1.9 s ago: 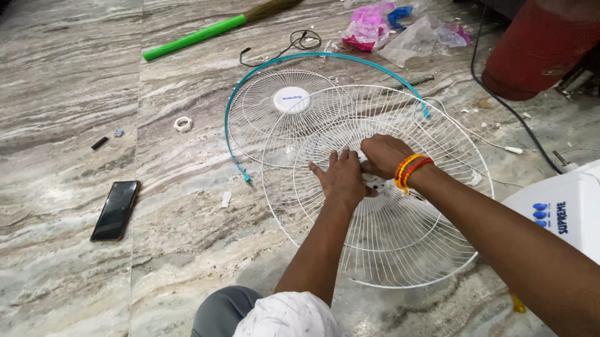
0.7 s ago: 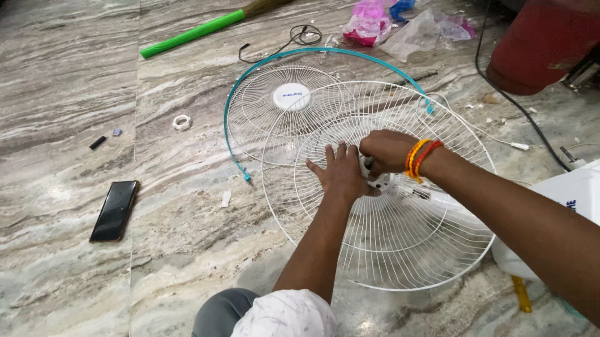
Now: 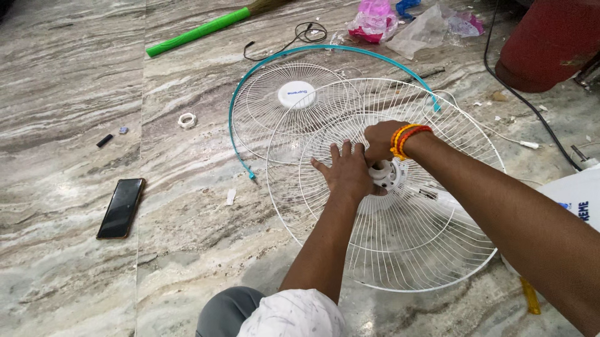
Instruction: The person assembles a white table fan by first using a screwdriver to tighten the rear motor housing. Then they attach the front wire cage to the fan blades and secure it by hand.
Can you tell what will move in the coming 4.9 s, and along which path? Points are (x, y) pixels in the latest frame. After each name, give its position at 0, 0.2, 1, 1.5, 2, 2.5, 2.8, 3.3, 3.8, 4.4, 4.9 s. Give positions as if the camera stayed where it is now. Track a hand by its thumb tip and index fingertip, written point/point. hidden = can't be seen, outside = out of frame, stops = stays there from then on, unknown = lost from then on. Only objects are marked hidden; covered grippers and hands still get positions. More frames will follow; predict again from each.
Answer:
right hand: (371, 163)/(381, 152) (366, 159)/(390, 162) (378, 176)/(386, 162) (372, 174)/(393, 161) (383, 176)/(373, 163) (369, 157)/(391, 159) (382, 177)/(393, 158) (377, 175)/(385, 162) (370, 162)/(385, 157) (377, 174)/(383, 163) (367, 157)/(392, 171)

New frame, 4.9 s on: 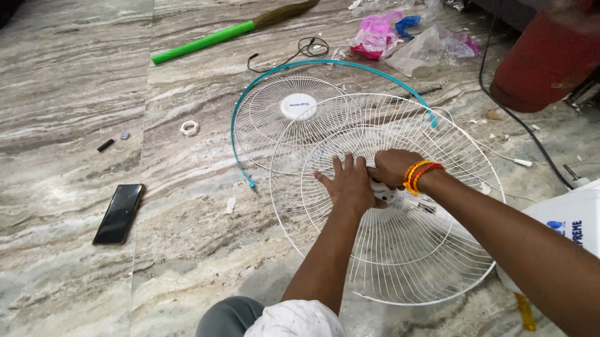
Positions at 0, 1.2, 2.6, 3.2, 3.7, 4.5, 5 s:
left hand: (385, 210)/(360, 162) (385, 212)/(361, 163) (384, 211)/(359, 163) (385, 212)/(361, 166) (386, 210)/(362, 166) (380, 188)/(370, 182) (384, 190)/(371, 179)
right hand: (367, 171)/(391, 186) (370, 177)/(388, 176) (377, 189)/(405, 189) (376, 198)/(373, 177) (377, 193)/(378, 176) (371, 179)/(391, 178) (392, 203)/(393, 178)

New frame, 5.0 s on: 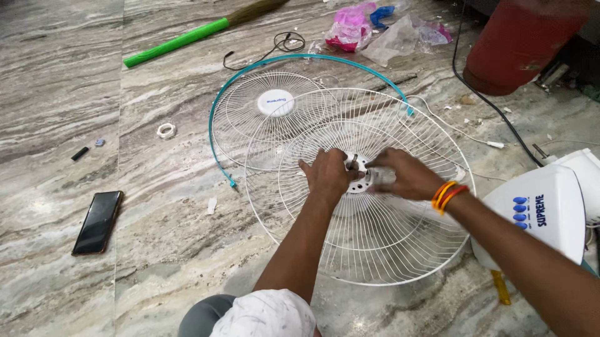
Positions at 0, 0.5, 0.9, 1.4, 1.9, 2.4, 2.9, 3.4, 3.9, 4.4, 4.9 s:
left hand: (363, 178)/(349, 168) (359, 182)/(354, 164) (360, 178)/(354, 161) (360, 183)/(345, 164) (366, 186)/(347, 168) (359, 190)/(343, 164) (351, 181)/(344, 155) (353, 175)/(344, 155) (356, 168)/(354, 166) (352, 169)/(350, 162) (355, 169)/(354, 157)
right hand: (370, 191)/(371, 167) (363, 200)/(367, 170) (362, 200)/(365, 177) (363, 199)/(366, 176) (363, 186)/(357, 157) (358, 181)/(358, 166) (354, 178)/(357, 163) (353, 179)/(357, 160) (354, 180)/(361, 166) (352, 181)/(360, 167) (345, 182)/(360, 173)

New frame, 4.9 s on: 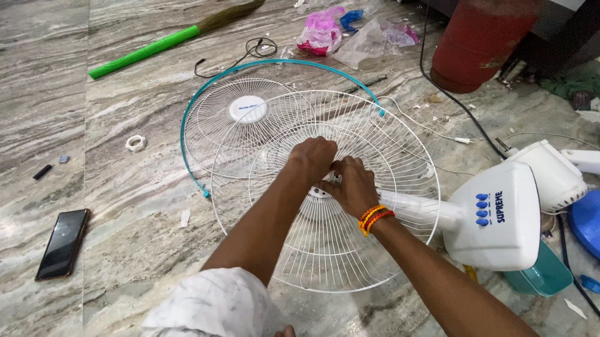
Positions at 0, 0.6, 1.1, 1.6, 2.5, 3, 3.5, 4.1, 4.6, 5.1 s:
white table fan body: (455, 213) (452, 211) (451, 213) (452, 211) (450, 212) (452, 211) (452, 211) (454, 213) (459, 216) (474, 227)
right hand: (315, 186)/(330, 175) (318, 187)/(329, 171) (320, 187)/(329, 181) (321, 184)/(328, 160) (316, 186)/(330, 173) (318, 186)/(330, 163) (317, 180)/(333, 174) (320, 188)/(330, 170) (330, 194)/(337, 187) (433, 230)/(434, 215)

